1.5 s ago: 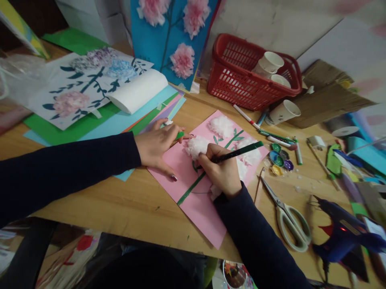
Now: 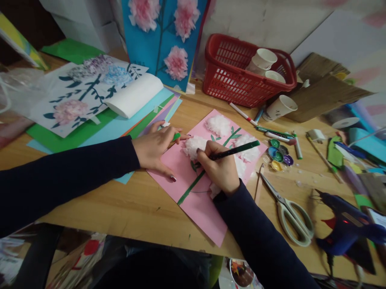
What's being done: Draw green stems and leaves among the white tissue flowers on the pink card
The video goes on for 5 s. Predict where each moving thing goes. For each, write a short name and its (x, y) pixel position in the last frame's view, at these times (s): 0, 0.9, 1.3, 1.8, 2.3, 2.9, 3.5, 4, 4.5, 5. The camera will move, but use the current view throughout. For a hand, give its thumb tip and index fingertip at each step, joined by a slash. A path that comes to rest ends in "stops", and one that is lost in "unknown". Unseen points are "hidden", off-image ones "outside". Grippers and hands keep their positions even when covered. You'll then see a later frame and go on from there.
green brush pen: (229, 152) (228, 152) (227, 153) (312, 205) (291, 221) (279, 219) (275, 204) (276, 215) (276, 216) (273, 217)
pink card with white tissue flowers: (206, 173) (206, 173) (206, 173) (211, 165) (212, 159) stops
green pen cap: (176, 136) (177, 136) (176, 136) (181, 149) (178, 176) (171, 229) hidden hidden hidden hidden
left hand: (175, 176)/(178, 143) (173, 177)/(181, 142) (176, 177)/(177, 144) (184, 187)/(185, 148) (182, 195)/(179, 175) (172, 209)/(188, 216) (169, 204)/(188, 209) (163, 208)/(175, 215) (158, 211)/(171, 216) (160, 209)/(176, 213)
right hand: (200, 155)/(211, 162) (200, 156)/(212, 162) (199, 154)/(211, 162) (254, 160)/(253, 171) (242, 181)/(254, 207) (235, 186)/(246, 204) (240, 176)/(247, 192) (238, 183)/(245, 202) stops

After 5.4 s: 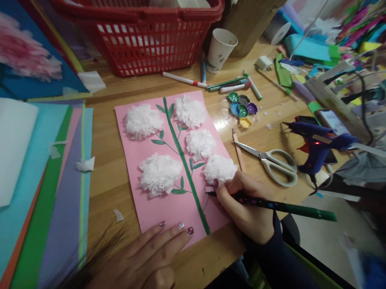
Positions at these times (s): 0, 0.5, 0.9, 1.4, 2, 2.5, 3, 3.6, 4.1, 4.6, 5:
green brush pen: (271, 205) (272, 202) (270, 199) (269, 200) (269, 201) (270, 199) (268, 199) (264, 201) (266, 202) (267, 202) (283, 215)
green pen cap: hidden hidden hidden (168, 288) (167, 288) (167, 288) (167, 288) outside outside outside outside
left hand: (157, 265)/(181, 250) (158, 267)/(180, 252) (152, 264)/(183, 248) (150, 265)/(184, 248) (150, 270)/(176, 261) (150, 270)/(176, 260) (149, 272)/(167, 271) (149, 273)/(164, 274) (151, 270)/(164, 278) (154, 271)/(165, 280) (169, 276)/(185, 259)
right hand: (217, 184)/(237, 203) (220, 188)/(241, 206) (219, 179)/(236, 197) (218, 178)/(235, 197) (220, 186)/(241, 206) (218, 177)/(235, 194) (219, 178)/(233, 195) (216, 182)/(231, 201) (218, 188)/(237, 206) (220, 188)/(240, 207) (227, 185)/(243, 207)

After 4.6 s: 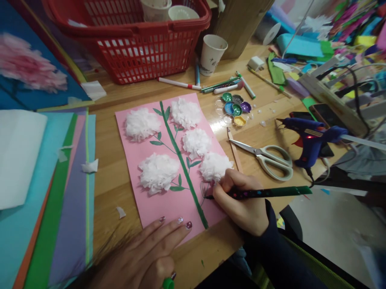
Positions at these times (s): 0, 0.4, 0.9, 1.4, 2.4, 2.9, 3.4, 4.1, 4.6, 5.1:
green brush pen: (258, 193) (274, 205) (278, 207) (280, 205) (278, 204) (287, 206) (282, 205) (288, 206) (285, 206) (281, 206)
pink card with white tissue flowers: (177, 162) (177, 162) (173, 166) (170, 172) stops
green pen cap: (168, 283) outside hidden hidden hidden hidden hidden hidden hidden hidden
left hand: (156, 264)/(166, 272) (169, 266)/(185, 252) (180, 272)/(202, 250) (171, 264)/(195, 250) (176, 275)/(198, 258) outside (176, 286)/(186, 269) (181, 281)/(197, 255) (171, 287)/(178, 282) (178, 284)/(193, 267)
right hand: (215, 183)/(234, 200) (222, 180)/(237, 200) (232, 180)/(244, 200) (234, 179)/(246, 200) (233, 179)/(247, 200) (239, 176)/(250, 197) (237, 180)/(251, 201) (241, 179)/(252, 200) (241, 178)/(252, 199) (235, 183)/(251, 206)

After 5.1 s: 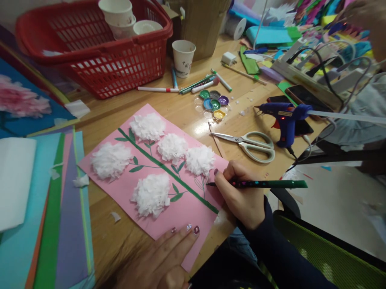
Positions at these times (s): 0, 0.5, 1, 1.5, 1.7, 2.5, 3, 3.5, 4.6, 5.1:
green brush pen: (257, 184) (257, 185) (261, 183) (260, 178) (263, 177) (261, 177) (260, 178) (244, 172) (239, 174) (240, 174)
left hand: (180, 275)/(193, 257) (183, 272)/(194, 245) (180, 270)/(196, 247) (177, 270)/(195, 249) (177, 269)/(194, 249) (180, 270)/(195, 244) (177, 272)/(193, 246) (178, 266)/(194, 245) stops
right hand: (218, 172)/(233, 189) (216, 173)/(231, 190) (219, 169)/(234, 185) (222, 164)/(233, 180) (222, 162)/(233, 179) (223, 164)/(234, 180) (222, 162)/(234, 180) (203, 165)/(219, 181) (199, 167)/(215, 180) (199, 167)/(216, 180)

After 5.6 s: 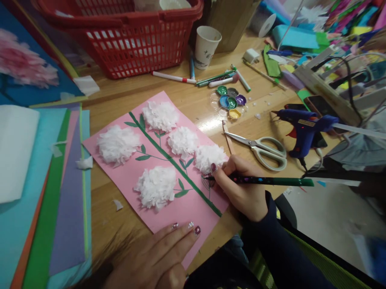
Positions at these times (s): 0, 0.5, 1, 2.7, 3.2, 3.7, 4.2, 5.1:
green brush pen: (258, 181) (256, 180) (257, 179) hidden outside (270, 230) (251, 266) (242, 195)
green pen cap: hidden hidden hidden (157, 280) (150, 255) (165, 280) (152, 251) (167, 264)
left hand: (178, 262)/(195, 243) (178, 263)/(194, 244) (176, 260)/(195, 243) outside/(169, 262) (154, 271)/(157, 245) outside/(173, 250) (154, 262)/(161, 242) (165, 270)/(176, 240)

